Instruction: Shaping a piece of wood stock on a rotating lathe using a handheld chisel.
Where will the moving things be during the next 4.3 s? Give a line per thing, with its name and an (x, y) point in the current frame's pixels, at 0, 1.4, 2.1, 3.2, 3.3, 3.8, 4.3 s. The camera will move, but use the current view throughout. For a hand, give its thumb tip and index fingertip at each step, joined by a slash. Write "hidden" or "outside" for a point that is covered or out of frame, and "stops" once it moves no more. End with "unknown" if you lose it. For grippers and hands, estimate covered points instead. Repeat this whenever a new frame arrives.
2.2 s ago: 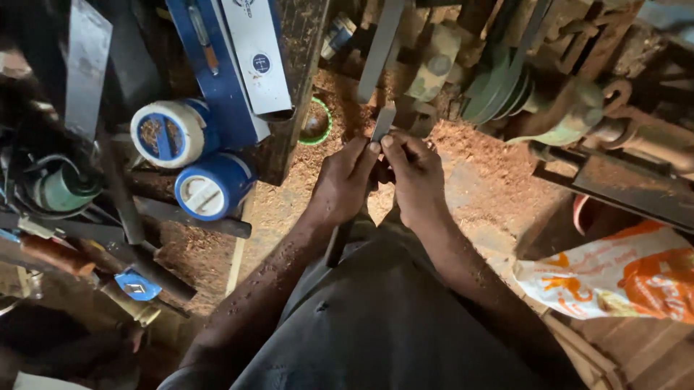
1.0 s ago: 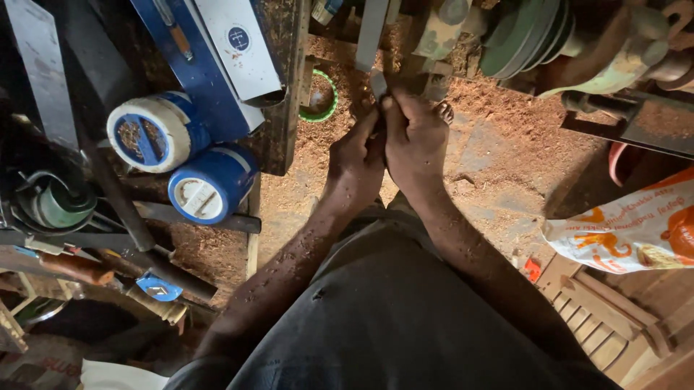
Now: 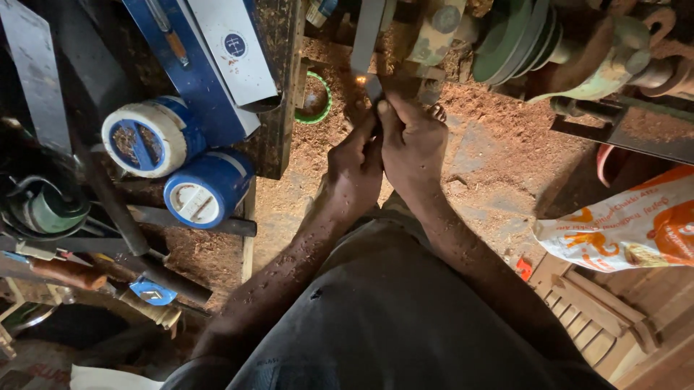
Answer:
flat steel chisel with black handle: (386, 149) (384, 153) (393, 171) (394, 177) (393, 177) (417, 187) (466, 197)
left hand: (379, 138)/(377, 105) (377, 142)/(376, 109) (390, 167)/(387, 138) (388, 170)/(386, 151) (388, 173)/(383, 159) (376, 157)/(372, 114) (402, 154)/(410, 149)
right hand: (384, 105)/(385, 93) (379, 111)/(382, 96) (381, 119)/(369, 127) (377, 125)/(371, 135) (378, 125)/(370, 132) (407, 169)/(408, 132) (432, 178)/(432, 139)

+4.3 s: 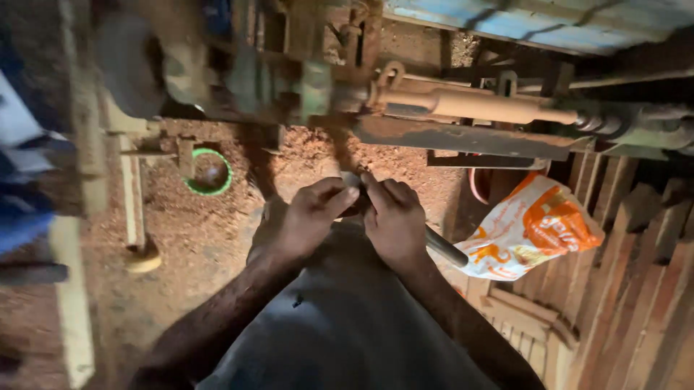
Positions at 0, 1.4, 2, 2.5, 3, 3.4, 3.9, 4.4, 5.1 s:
flat steel chisel with black handle: (403, 219) (445, 163) (440, 162) (436, 166) (434, 164) (433, 162) (432, 163) (431, 164) (427, 186)
left hand: (345, 187)/(353, 181) (434, 133)/(440, 145) (434, 133)/(439, 146) (436, 136)/(434, 152) (429, 133)/(432, 148) (420, 134)/(425, 146) (415, 135)/(421, 145) (411, 140)/(423, 147) (407, 155)/(418, 165)
right hand: (374, 205)/(368, 173) (442, 188)/(455, 160) (437, 192)/(452, 163) (428, 199)/(452, 168) (429, 195)/(453, 164) (432, 191)/(449, 160) (433, 191)/(447, 159) (441, 194)/(446, 159) (431, 215)/(442, 178)

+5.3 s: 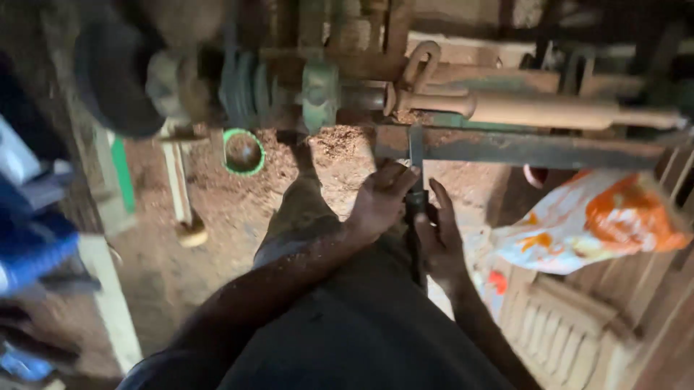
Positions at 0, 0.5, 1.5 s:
flat steel chisel with black handle: (418, 200) (418, 182) (418, 186)
left hand: (413, 176)/(412, 185) (425, 157)/(433, 167) (431, 160)/(441, 172)
right hand: (418, 216)/(429, 182) (413, 200)/(440, 166) (406, 201)/(435, 173)

